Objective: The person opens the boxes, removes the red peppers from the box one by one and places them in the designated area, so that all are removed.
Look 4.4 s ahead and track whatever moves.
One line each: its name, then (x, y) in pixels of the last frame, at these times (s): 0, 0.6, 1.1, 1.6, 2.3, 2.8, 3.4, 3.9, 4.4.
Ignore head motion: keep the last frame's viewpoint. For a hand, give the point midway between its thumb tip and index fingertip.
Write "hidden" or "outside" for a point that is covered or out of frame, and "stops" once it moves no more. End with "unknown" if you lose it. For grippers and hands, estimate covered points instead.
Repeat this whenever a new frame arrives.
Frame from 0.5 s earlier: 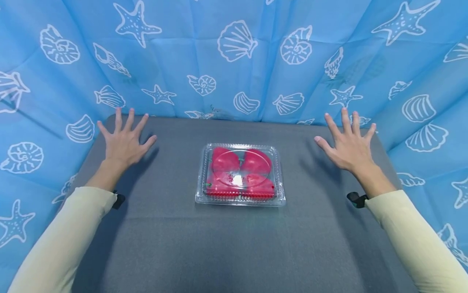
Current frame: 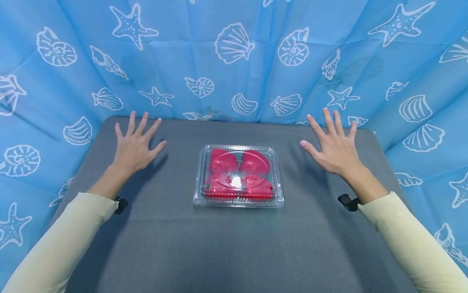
left hand: (167, 131) (185, 144) (195, 153) (198, 158) (199, 169) (201, 177) (202, 181) (202, 186) (202, 187)
right hand: (310, 128) (290, 137) (272, 153) (262, 164) (247, 182) (235, 194) (222, 203) (219, 208) (217, 207)

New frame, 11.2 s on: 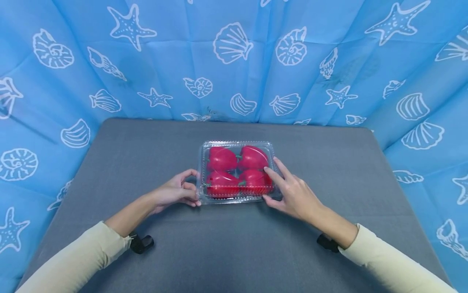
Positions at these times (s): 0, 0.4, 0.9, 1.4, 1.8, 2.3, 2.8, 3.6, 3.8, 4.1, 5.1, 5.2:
left hand: (206, 187) (205, 186) (206, 181) (206, 181) stops
right hand: (268, 185) (270, 184) (272, 180) (273, 180) (273, 180) (278, 171) (281, 151) (287, 112) (286, 103) (285, 100) (278, 115) (279, 115)

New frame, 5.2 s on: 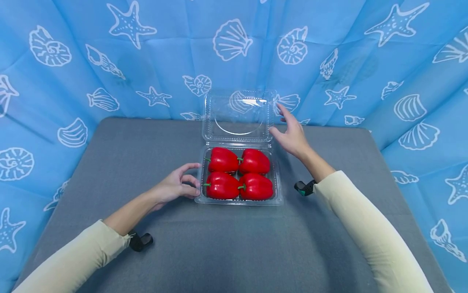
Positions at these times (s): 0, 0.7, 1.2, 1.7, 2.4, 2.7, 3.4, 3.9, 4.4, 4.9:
red bell pepper: (254, 161) (254, 161) (254, 161) (254, 161) (254, 160) (253, 160) (253, 159) (254, 160) (255, 157) (267, 146)
right hand: (279, 115) (264, 137) (261, 149) (259, 157) (257, 158) (257, 159) (258, 160) (258, 160) (259, 158) (273, 145)

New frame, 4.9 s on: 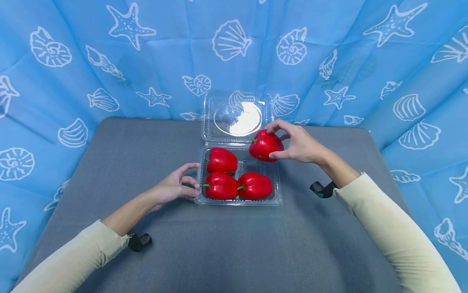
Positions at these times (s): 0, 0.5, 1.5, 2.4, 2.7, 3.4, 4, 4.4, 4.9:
red bell pepper: (266, 146) (276, 148) (307, 147) (333, 152) stops
right hand: (273, 145) (280, 146) (312, 144) (338, 149) (340, 148) (341, 146) (341, 143) (330, 140) (298, 152)

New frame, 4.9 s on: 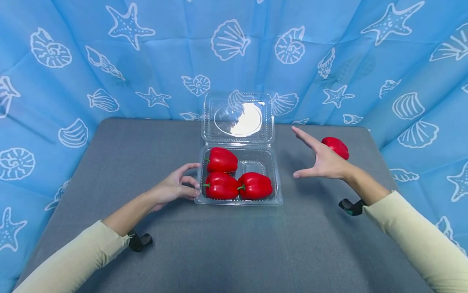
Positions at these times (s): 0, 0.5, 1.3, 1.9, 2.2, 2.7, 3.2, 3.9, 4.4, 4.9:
red bell pepper: (255, 186) (255, 186) (255, 186) (255, 186) (255, 186) (255, 186) (257, 179) (267, 164) (283, 151) (296, 141)
right hand: (297, 151) (275, 164) (257, 181) (255, 182) (255, 183) (255, 184) (259, 178) (271, 164) (286, 151) (299, 138)

